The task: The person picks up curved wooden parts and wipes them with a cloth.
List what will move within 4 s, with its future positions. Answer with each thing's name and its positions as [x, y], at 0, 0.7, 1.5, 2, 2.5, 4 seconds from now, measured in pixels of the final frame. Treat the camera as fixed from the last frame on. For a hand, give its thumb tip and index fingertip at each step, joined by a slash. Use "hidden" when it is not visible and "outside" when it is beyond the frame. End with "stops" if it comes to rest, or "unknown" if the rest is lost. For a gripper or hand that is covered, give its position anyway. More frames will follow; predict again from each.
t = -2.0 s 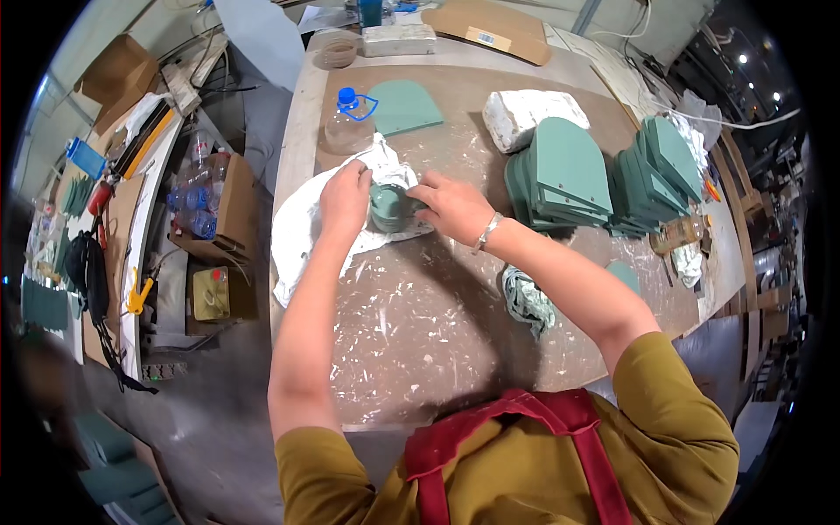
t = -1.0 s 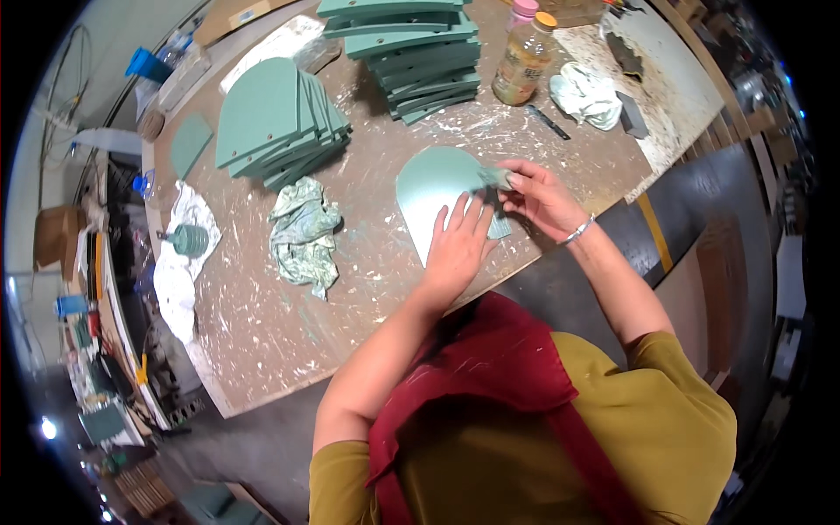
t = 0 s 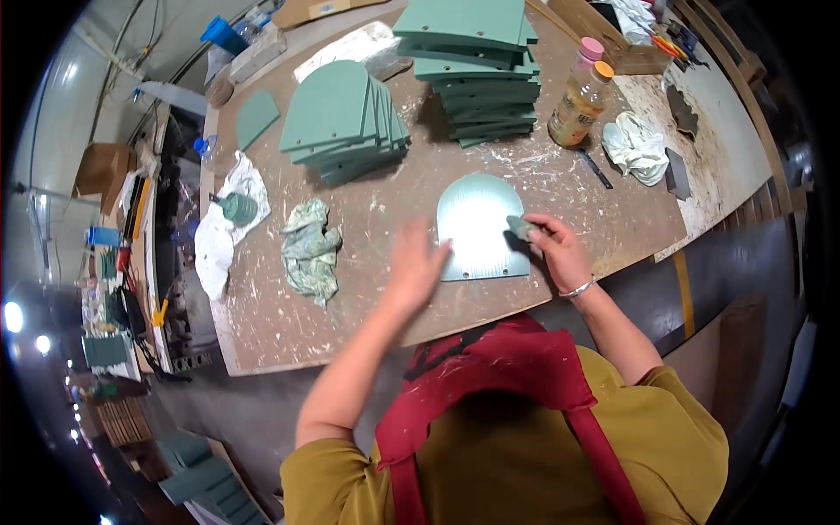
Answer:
green arched wooden panel: [482, 228] [310, 107] [339, 121] [338, 122] [387, 198] [407, 246]
stack of green arched panels: [344, 125] [344, 125] [361, 147] [360, 148] [402, 224] [416, 276]
small green sanding pad: [522, 230] [356, 114] [433, 123] [425, 125] [470, 185] [337, 315]
left hand: [447, 247]/[425, 219] [260, 112]/[262, 97] [304, 135]/[318, 134] [312, 144]/[327, 141] [353, 220]/[366, 210] [494, 286]/[458, 221]
right hand: [529, 235]/[522, 220] [368, 122]/[360, 99] [441, 125]/[433, 126] [424, 122]/[424, 130] [476, 188]/[470, 193] [342, 316]/[326, 316]

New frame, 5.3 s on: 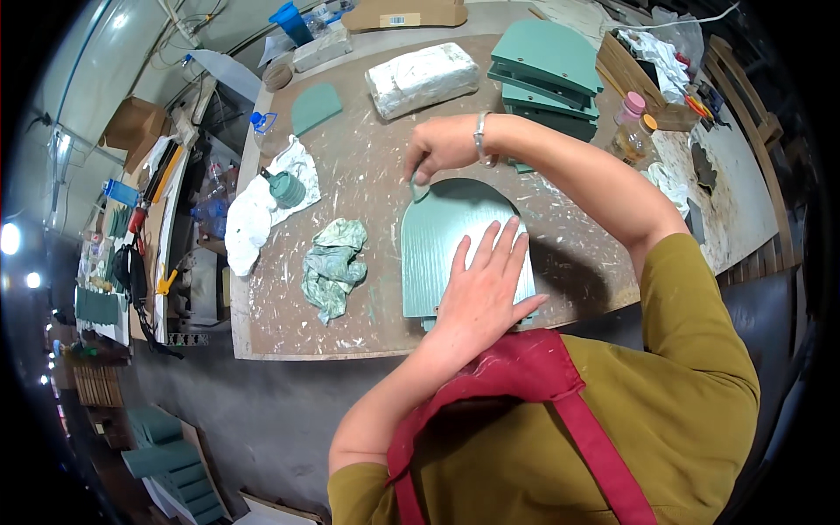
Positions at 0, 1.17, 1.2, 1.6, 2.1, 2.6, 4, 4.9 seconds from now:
green-stained cloth rag: [333, 266] [333, 266] [333, 266] [333, 266] [333, 266] [333, 266] [432, 265] [392, 204]
small green sanding pad: [419, 189] [513, 215] [517, 221] [534, 317] [429, 322] [505, 316] [487, 213] [484, 223]
left hand: [537, 296]/[518, 235] [472, 298]/[472, 232] [473, 297]/[472, 232] [469, 284]/[477, 229] [461, 264]/[488, 219] [463, 266]/[487, 218] [415, 300]/[416, 265] [394, 187]/[391, 177]
right hand: [422, 183]/[409, 177] [523, 217]/[526, 206] [528, 227]/[531, 216] [540, 329]/[545, 313] [437, 342]/[431, 323] [508, 335]/[511, 313] [501, 216]/[494, 206] [495, 230]/[491, 219]

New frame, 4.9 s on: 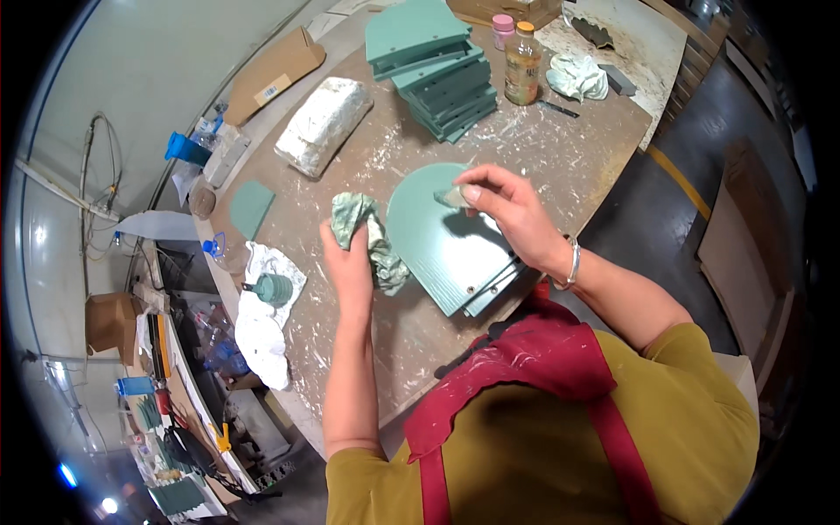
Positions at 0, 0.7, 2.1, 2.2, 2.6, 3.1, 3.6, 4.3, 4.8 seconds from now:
green arched wooden panel: [449, 236] [449, 236] [449, 236] [449, 236] [449, 236] [449, 236] [458, 231] [467, 223] [468, 224]
green-stained cloth rag: [367, 239] [382, 185] [491, 156] [496, 185] [524, 203] [380, 303] [398, 313] stops
small green sanding pad: [453, 196] [416, 280] [427, 277] [424, 277] [422, 279] [435, 258] [525, 144] [455, 107] [420, 264]
left hand: [360, 223]/[351, 217] [376, 179]/[380, 167] [468, 170]/[482, 145] [475, 191]/[489, 171] [503, 206]/[510, 189] [387, 278]/[383, 259] [394, 243]/[397, 258] [537, 226]/[510, 215] [554, 255]/[525, 210]
right hand: [465, 194]/[455, 189] [421, 283]/[416, 266] [434, 284]/[430, 267] [432, 288]/[428, 271] [429, 289]/[425, 270] [445, 265]/[428, 249] [549, 136]/[526, 135] [474, 100]/[458, 103] [426, 270]/[411, 255]

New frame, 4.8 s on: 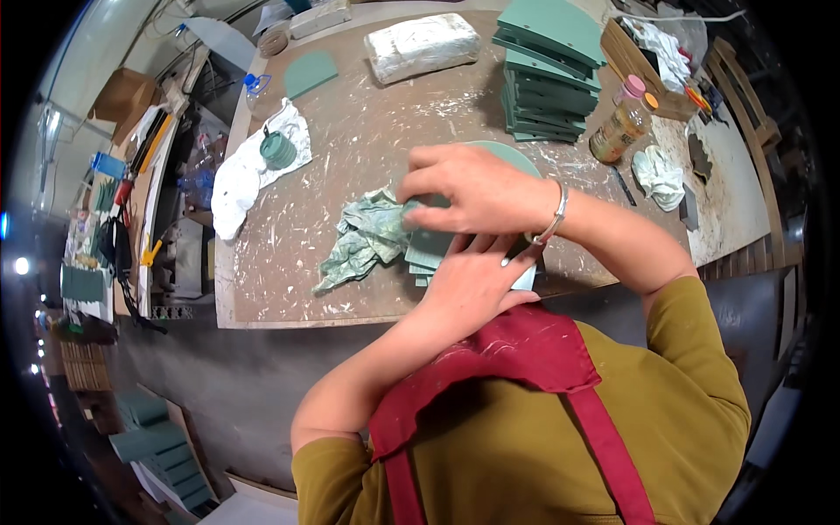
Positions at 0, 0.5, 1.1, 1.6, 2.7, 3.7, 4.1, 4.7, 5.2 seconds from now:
green-stained cloth rag: [364, 236] [364, 236] [364, 236] [364, 236] [364, 236] [364, 236] [390, 212] [446, 241] [447, 148]
small green sanding pad: [413, 213] [405, 248] [429, 179] [463, 148] [557, 316] [587, 316] [548, 173] [516, 186] [512, 191]
left hand: [529, 296]/[535, 239] [540, 295]/[530, 229] [514, 297]/[522, 241] [503, 291]/[510, 242] [484, 244]/[516, 222] [407, 180]/[422, 143] [366, 228]/[380, 195] [414, 245]/[430, 214] [433, 158]/[434, 133]
right hand: [414, 221]/[411, 200] [416, 258]/[413, 240] [436, 186]/[437, 166] [464, 148]/[475, 134] [556, 321]/[566, 317] [579, 326]/[596, 312] [572, 178]/[552, 176] [534, 181]/[521, 182] [532, 189]/[517, 182]

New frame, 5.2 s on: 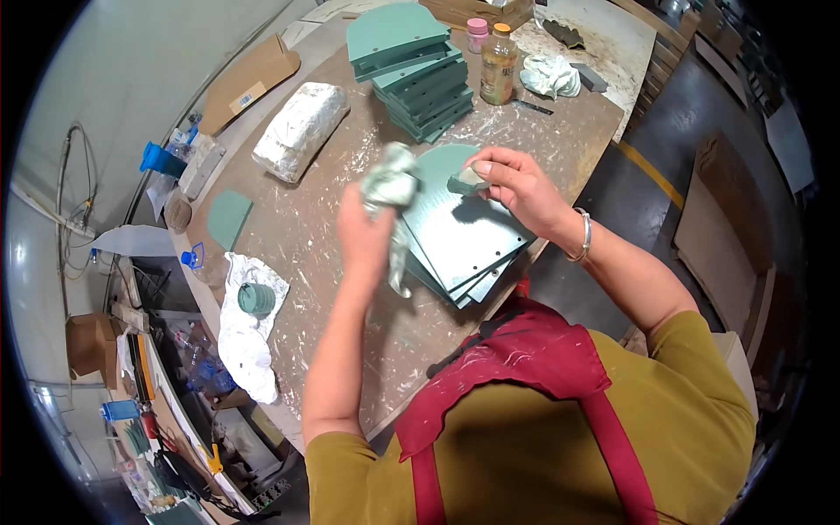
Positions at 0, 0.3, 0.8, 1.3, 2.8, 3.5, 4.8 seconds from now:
green arched wooden panel: [459, 218] [459, 218] [459, 218] [459, 218] [459, 218] [459, 218] [453, 193]
green-stained cloth rag: [391, 190] [380, 195] [422, 179] [438, 137] [428, 213] [392, 199] hidden
small green sanding pad: [469, 181] [471, 179] [441, 266] [431, 266] [482, 206] [471, 202] [533, 122]
left hand: [388, 206]/[372, 188] [373, 189]/[370, 179] [409, 182]/[396, 154] [424, 145]/[422, 141] [425, 233]/[428, 212] [386, 203]/[381, 184] [431, 251]/[413, 235]
right hand: [481, 167]/[467, 171] [483, 164]/[467, 171] [444, 263]/[437, 258] [432, 263]/[427, 263] [502, 198]/[474, 196] [488, 190]/[467, 196] [551, 112]/[523, 119]

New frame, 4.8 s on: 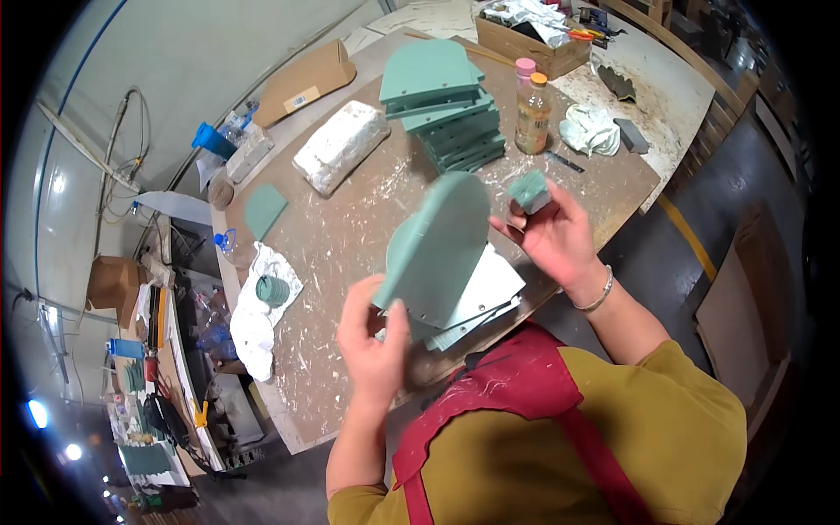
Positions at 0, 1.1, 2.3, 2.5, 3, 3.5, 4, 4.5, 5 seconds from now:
green arched wooden panel: [440, 249] [349, 276] [322, 348] [325, 339] [316, 346] [337, 338] [339, 343] stops
green-stained cloth rag: hidden [386, 352] [346, 345] [270, 338] [300, 334] [299, 304] [326, 303] [301, 305] [313, 308]
small green sanding pad: [529, 192] [500, 146] hidden hidden hidden hidden hidden hidden hidden
left hand: [399, 301]/[389, 284] [283, 323]/[284, 307] [331, 366]/[315, 357] [336, 347]/[315, 337] [327, 353]/[307, 340] [351, 363]/[329, 346] [353, 367]/[333, 351] [343, 369]/[326, 356] [353, 377]/[334, 362]
right hand: [550, 183]/[519, 188] [519, 141]/[504, 147] [374, 314]/[360, 309] [321, 318]/[302, 299] [300, 316]/[295, 307] [316, 283]/[315, 271] [317, 292]/[329, 284] [305, 287]/[315, 275] [307, 289]/[318, 299]

